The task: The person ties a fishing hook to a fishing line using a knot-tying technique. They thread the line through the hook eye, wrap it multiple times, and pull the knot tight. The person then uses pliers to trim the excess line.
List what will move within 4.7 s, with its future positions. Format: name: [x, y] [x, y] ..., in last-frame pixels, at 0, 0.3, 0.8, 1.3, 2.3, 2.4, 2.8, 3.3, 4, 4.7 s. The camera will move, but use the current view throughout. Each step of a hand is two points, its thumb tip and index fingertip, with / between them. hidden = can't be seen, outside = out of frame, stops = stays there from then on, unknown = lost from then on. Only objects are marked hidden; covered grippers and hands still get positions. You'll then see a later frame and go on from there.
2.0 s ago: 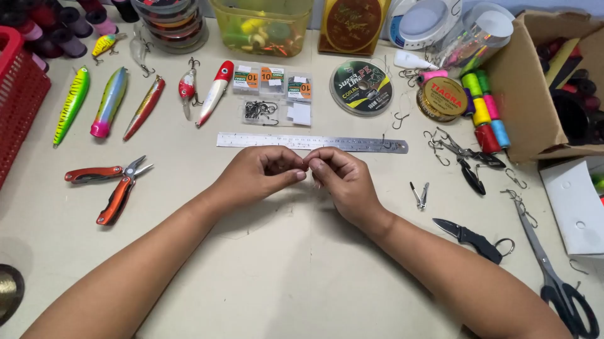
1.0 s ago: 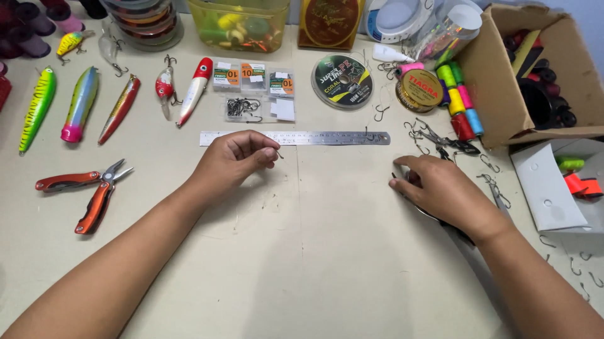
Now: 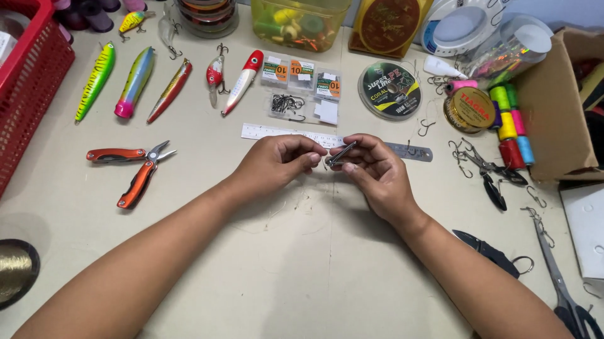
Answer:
small metal nail clipper: [341, 154] [339, 156] [339, 156] [339, 158] [339, 160] [340, 160] [367, 139] [452, 199] hidden hidden
black fishing hook: [325, 163] [325, 165] [324, 167] [324, 168] [324, 169] [324, 169] [323, 167] [326, 164] [340, 171] [408, 145]
thin clear fishing line: [327, 167] [326, 169] [325, 170] [325, 171] [325, 172] [325, 172] [325, 172] [329, 170] [339, 174] [364, 175]
left hand: [316, 157]/[322, 155] [316, 158]/[323, 156] [317, 159]/[322, 157] [316, 160]/[321, 158] [316, 160]/[322, 159] [316, 159]/[322, 158] [315, 159]/[321, 157] [318, 159]/[322, 158] [334, 168]/[339, 161] [339, 184]/[348, 179]
right hand: [346, 167]/[347, 139] [346, 169]/[346, 143] [346, 167]/[344, 143] [346, 164]/[344, 146] [344, 165]/[343, 149] [344, 164]/[343, 151] [371, 145]/[373, 126] [448, 207]/[443, 182] [346, 172]/[342, 172] [418, 154]/[408, 158]

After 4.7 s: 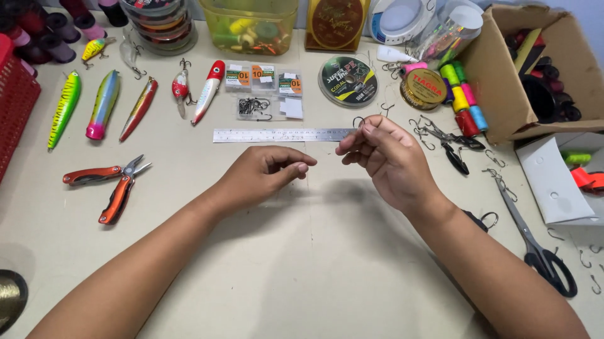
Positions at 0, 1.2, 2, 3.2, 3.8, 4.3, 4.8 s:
small metal nail clipper: hidden hidden hidden hidden [411, 173] [356, 138] [338, 144]
black fishing hook: [359, 121] hidden [363, 170] [363, 171] [340, 166] [336, 165] [336, 170]
thin clear fishing line: [326, 155] [336, 169] [343, 159] [345, 156] [323, 153] [320, 154] [318, 149]
left hand: [304, 166]/[313, 162] [290, 154]/[295, 150] [319, 151]/[321, 150] [333, 162]/[335, 158] [313, 148]/[314, 151] [309, 150]/[313, 145] [309, 154]/[313, 150]
right hand: [368, 128]/[361, 133] [375, 157]/[373, 155] [392, 155]/[388, 147] [352, 150]/[348, 151] [407, 182]/[418, 165] [358, 151]/[362, 116] [336, 160]/[349, 132]

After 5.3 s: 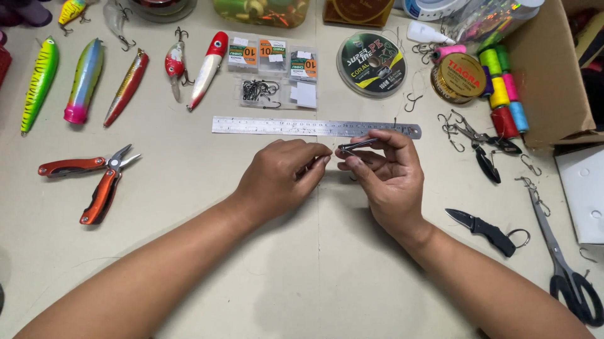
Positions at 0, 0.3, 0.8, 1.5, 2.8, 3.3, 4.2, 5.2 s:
small metal nail clipper: [357, 146] [355, 146] [352, 149] [350, 150] [351, 152] [348, 155] [351, 156] [350, 161]
right hand: [353, 162]/[372, 135] [350, 163]/[371, 137] [350, 164]/[369, 139] [348, 167]/[368, 139] [349, 169]/[368, 146] [346, 171]/[365, 148] [348, 173]/[363, 150] [344, 170]/[353, 158]

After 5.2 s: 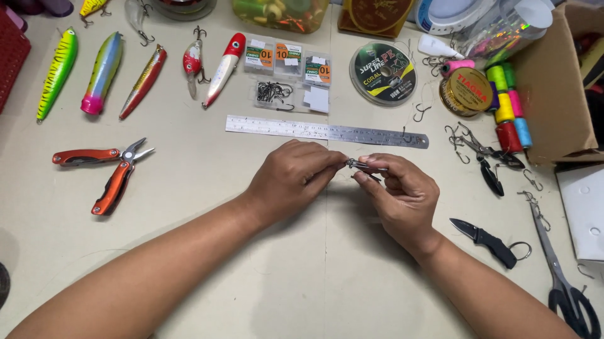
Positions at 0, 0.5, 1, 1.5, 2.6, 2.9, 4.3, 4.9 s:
small metal nail clipper: [364, 167] [363, 167] [363, 168] [384, 158] hidden hidden hidden hidden
black fishing hook: hidden hidden hidden [361, 183] [361, 193] [360, 195] [358, 201] [350, 198]
thin clear fishing line: [347, 162] [347, 162] [348, 163] [348, 167] [346, 154] [344, 169] [357, 178] [360, 183]
left hand: [337, 163]/[348, 157] [338, 164]/[349, 159] [338, 165]/[349, 158] [340, 164]/[348, 157] [329, 163]/[334, 154] [331, 161]/[335, 153] [335, 177]/[338, 167] [331, 164]/[330, 157]
right hand: [358, 175]/[367, 164] [360, 178]/[368, 165] [360, 177]/[368, 165] [375, 174]/[412, 125] [365, 142]/[361, 140] [390, 113]/[382, 90] [377, 176]/[372, 175] [395, 186]/[389, 181]

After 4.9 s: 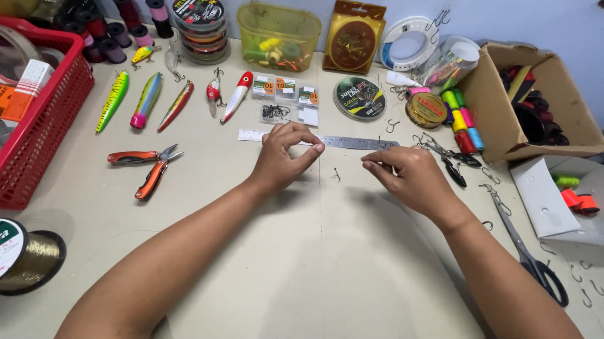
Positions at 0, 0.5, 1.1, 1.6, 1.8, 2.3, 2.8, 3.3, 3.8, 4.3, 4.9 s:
black fishing hook: [337, 174] [334, 171] [342, 178] [342, 177] [342, 177] [339, 176] [338, 176] [338, 176] [355, 181] [372, 186] [372, 187]
thin clear fishing line: [343, 162] [343, 166] [351, 177] [353, 174] [353, 173] [349, 172] [347, 173] [329, 162] [321, 160] [354, 162] [333, 148]
left hand: [321, 149]/[320, 145] [318, 144]/[317, 142] [306, 133]/[307, 134] [300, 130]/[302, 131] [301, 130]/[303, 132] [300, 127]/[302, 130] [297, 124]/[302, 127] [299, 126]/[301, 127] [299, 128]/[303, 129] [318, 142]/[319, 143] [334, 154]/[333, 156]
right hand: [369, 161]/[365, 159] [378, 173]/[374, 173] [392, 176]/[386, 173] [391, 177]/[387, 177] [391, 178]/[386, 178] [387, 179]/[385, 182] [382, 178]/[382, 178] [390, 167]/[388, 152] [342, 173]/[341, 170] [388, 167]/[385, 165] [337, 145]/[334, 143]

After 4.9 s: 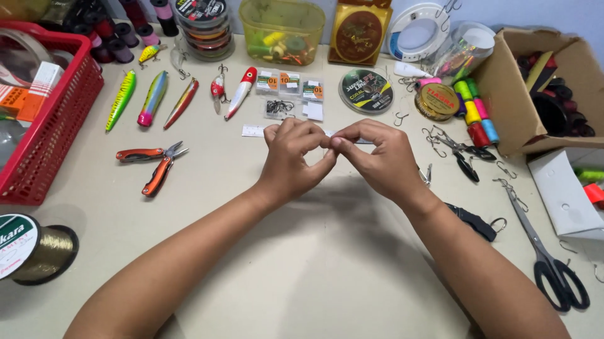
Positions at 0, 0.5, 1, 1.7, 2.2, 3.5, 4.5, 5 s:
thin clear fishing line: [330, 142] [339, 153] [352, 150] [323, 166] [321, 168] [329, 156] stops
left hand: [333, 149]/[332, 151] [335, 169]/[336, 163] [322, 170]/[325, 170] [259, 98]/[263, 99] [291, 115]/[297, 105] [318, 150]/[319, 146] stops
right hand: [335, 139]/[331, 137] [351, 133]/[346, 134] [384, 122]/[379, 120] [329, 168]/[323, 166] [327, 170]/[322, 170] [335, 155]/[331, 154] [329, 162]/[325, 162] [330, 160]/[327, 153]

